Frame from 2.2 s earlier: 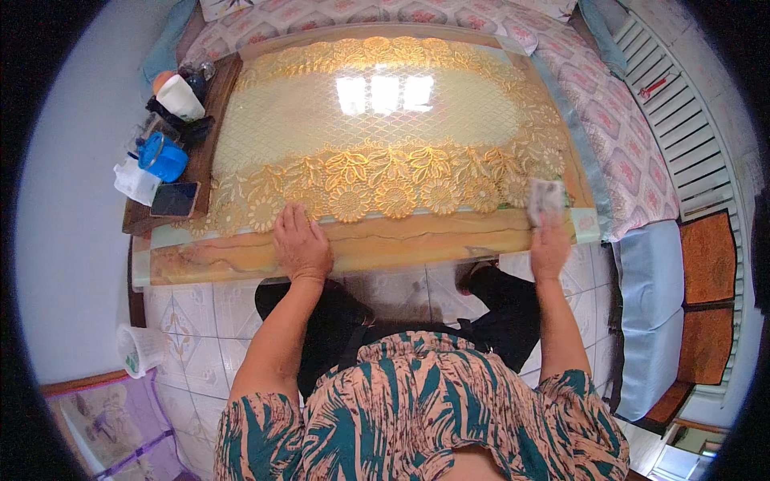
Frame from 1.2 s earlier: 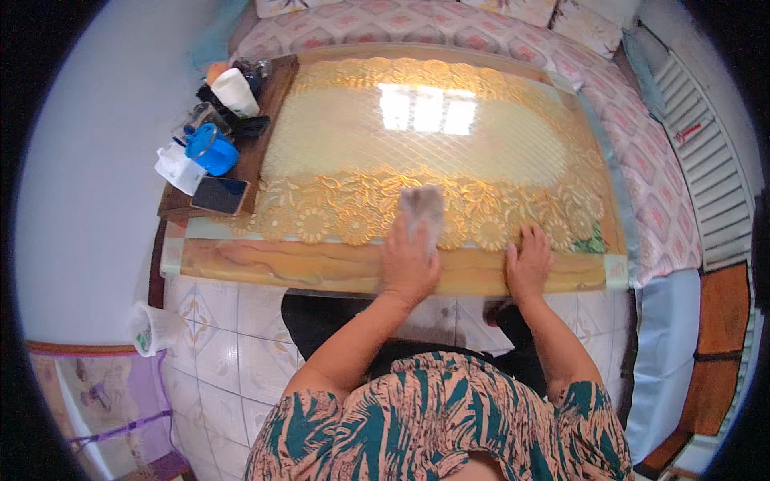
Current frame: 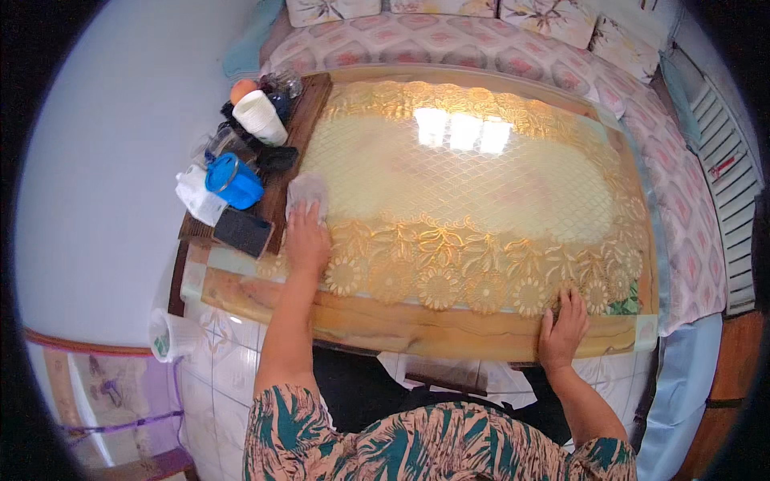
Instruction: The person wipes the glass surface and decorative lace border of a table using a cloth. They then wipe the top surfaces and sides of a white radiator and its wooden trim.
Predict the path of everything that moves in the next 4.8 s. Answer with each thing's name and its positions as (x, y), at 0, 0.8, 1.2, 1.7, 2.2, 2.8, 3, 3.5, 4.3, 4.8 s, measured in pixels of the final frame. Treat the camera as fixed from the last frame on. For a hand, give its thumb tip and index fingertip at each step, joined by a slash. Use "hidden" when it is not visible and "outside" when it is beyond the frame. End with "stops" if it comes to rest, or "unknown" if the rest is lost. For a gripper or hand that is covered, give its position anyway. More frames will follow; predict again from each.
folded grey-white cleaning cloth: (307, 196) (517, 150) (426, 140) (430, 218) (324, 252) (309, 243) (261, 283) (197, 258) (283, 272) (424, 226)
left hand: (320, 226)/(316, 202) (512, 172)/(523, 158) (424, 160)/(430, 146) (427, 258)/(437, 235) (334, 284)/(333, 256) (312, 280)/(316, 252) (269, 316)/(268, 291) (208, 280)/(201, 262) (296, 307)/(292, 279) (428, 264)/(433, 234)
right hand: (551, 315)/(566, 292) (541, 322)/(561, 298) (541, 318)/(559, 294) (543, 312)/(561, 292) (547, 310)/(564, 288) (553, 309)/(567, 288) (555, 308)/(568, 288) (560, 310)/(572, 289) (548, 307)/(563, 287) (525, 329)/(537, 310)

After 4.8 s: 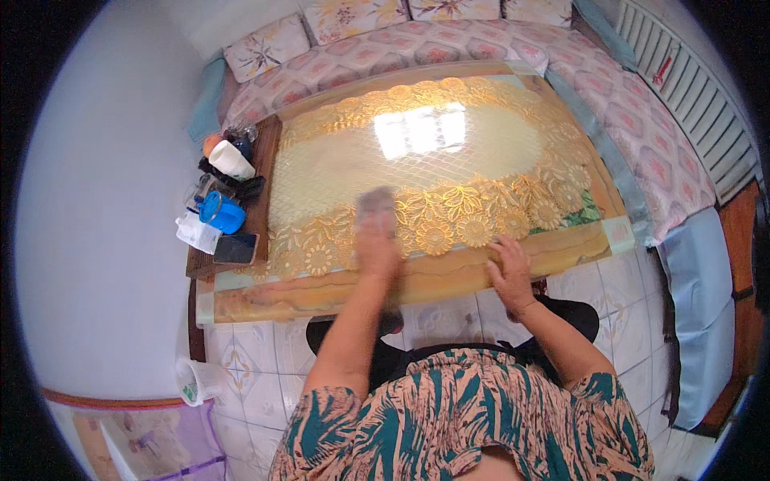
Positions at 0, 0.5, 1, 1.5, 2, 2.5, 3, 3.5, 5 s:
folded grey-white cleaning cloth: (375, 209) (432, 227) (615, 225) (404, 212) (543, 169) (474, 148) (388, 182) (481, 105) (441, 243)
left hand: (388, 240)/(385, 213) (374, 247)/(360, 229) (379, 253)/(362, 235) (372, 257)/(356, 237) (377, 260)/(360, 239) (374, 261)/(358, 240) (376, 262)/(360, 241) (367, 269)/(349, 251) (363, 255)/(350, 236)
right hand: (489, 266)/(493, 245) (418, 271)/(424, 237) (602, 247)/(612, 234) (419, 233)/(412, 221) (533, 191)/(536, 179) (484, 167)/(480, 159) (394, 206)/(391, 192) (488, 119)/(486, 113) (455, 272)/(446, 256)

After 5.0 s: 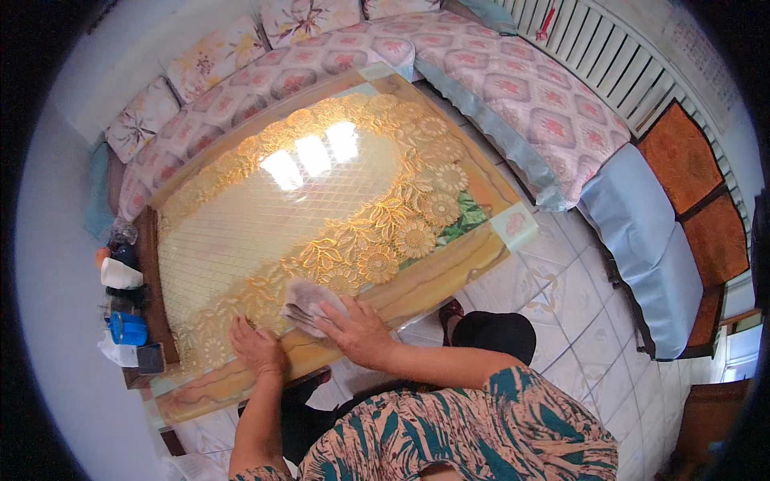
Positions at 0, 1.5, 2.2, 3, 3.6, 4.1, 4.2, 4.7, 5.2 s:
folded grey-white cleaning cloth: (313, 307) (500, 183) (290, 227) (371, 265) (238, 231) (429, 115) (436, 127) (474, 171) (462, 247)
left hand: (257, 330)/(239, 316) (265, 336)/(244, 321) (262, 334)/(242, 322) (264, 333)/(243, 320) (269, 341)/(247, 326) (265, 347)/(242, 337) (262, 347)/(240, 340) (263, 339)/(240, 333) (308, 319)/(299, 312)
right hand: (337, 331)/(321, 319) (495, 213)/(501, 192) (303, 242)/(296, 229) (385, 306)/(373, 280) (256, 245)/(244, 237) (440, 138)/(435, 123) (449, 152)/(441, 133) (479, 207)/(476, 179) (470, 284)/(462, 259)

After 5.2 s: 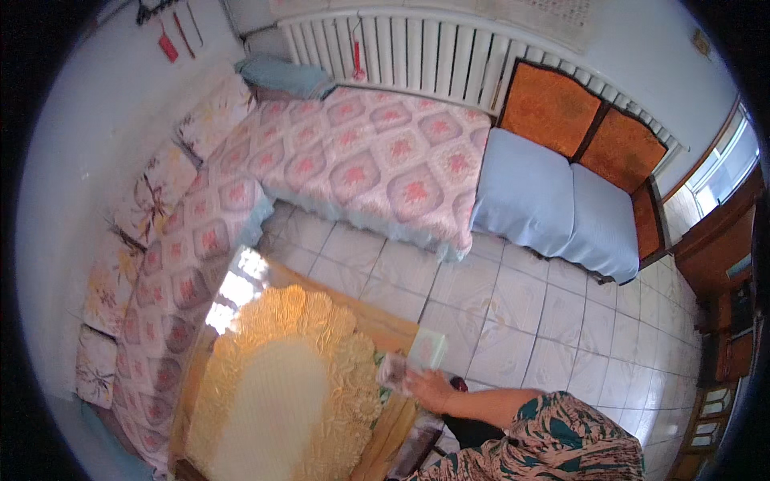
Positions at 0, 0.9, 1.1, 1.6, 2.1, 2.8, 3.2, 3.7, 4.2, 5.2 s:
folded grey-white cleaning cloth: (398, 374) (539, 322) (559, 268) (597, 240) (625, 233) (644, 268) (681, 279) (667, 268) (662, 212) (662, 225)
left hand: (338, 469)/(328, 465) (431, 369)/(422, 367) (478, 332)/(477, 325) (594, 236)/(591, 237) (627, 225)/(619, 226) (569, 219)/(566, 226) (611, 173)/(606, 173) (648, 135)/(652, 128) (649, 140)/(658, 135) (651, 141)/(661, 135)
right hand: (420, 396)/(404, 382) (557, 322)/(539, 323) (583, 270)/(560, 270) (614, 252)/(599, 249) (633, 247)/(622, 247) (645, 268)/(642, 270) (677, 288)/(682, 282) (667, 281)/(670, 266) (663, 223)/(663, 212) (664, 235)/(663, 223)

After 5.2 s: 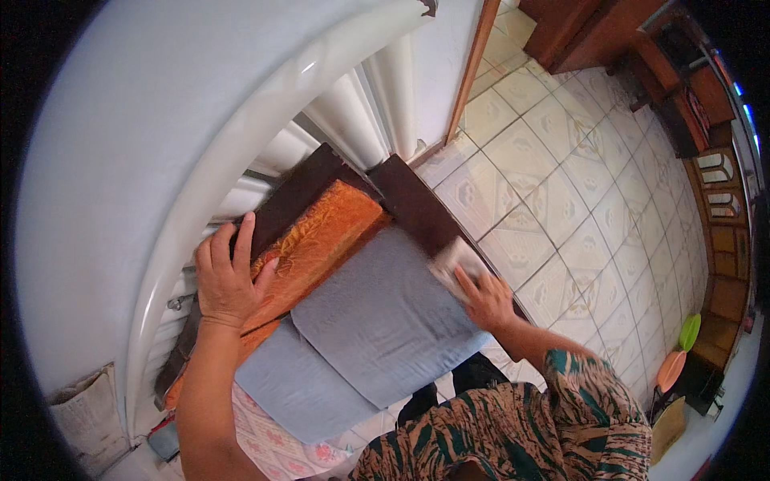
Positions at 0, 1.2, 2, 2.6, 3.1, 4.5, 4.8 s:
folded grey-white cleaning cloth: (457, 267) (476, 304) (501, 338) (473, 311) (477, 293) (513, 330) (519, 327)
left hand: (269, 259)/(252, 214) (384, 258)/(397, 230) (518, 289)/(512, 286) (518, 298)/(511, 293) (524, 303)/(510, 300) (328, 409)/(325, 400) (271, 397)/(250, 388)
right hand: (472, 296)/(457, 268) (478, 327)/(474, 306) (506, 340)/(503, 330) (478, 301)/(470, 306) (478, 290)/(476, 288) (503, 355)/(519, 333) (511, 349)/(525, 326)

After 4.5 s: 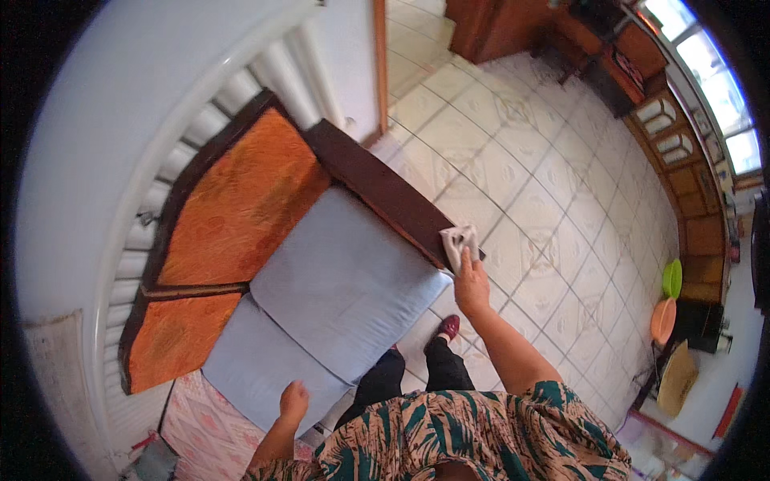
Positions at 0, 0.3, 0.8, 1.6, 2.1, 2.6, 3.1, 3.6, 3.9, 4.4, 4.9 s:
folded grey-white cleaning cloth: (461, 247) (465, 242) (387, 183) (354, 164) (321, 136) (332, 150) (250, 115) (166, 222) (151, 264) (161, 220) (168, 207)
left hand: (305, 387)/(301, 380) (241, 365)/(219, 354) (175, 315)/(141, 306) (176, 326)/(140, 308) (176, 326)/(139, 307) (179, 326)/(141, 306) (179, 313)/(143, 298) (248, 358)/(220, 351) (388, 448)/(379, 447) (353, 438)/(351, 431) (349, 438)/(349, 435)
right hand: (461, 276)/(467, 248) (466, 267)/(471, 240) (405, 207)/(394, 178) (371, 181)/(359, 160) (317, 140)/(309, 125) (323, 144)/(315, 138) (287, 112)/(254, 111) (191, 216)/(169, 216) (176, 275)/(153, 272) (185, 229)/(162, 228) (197, 211)/(171, 212)

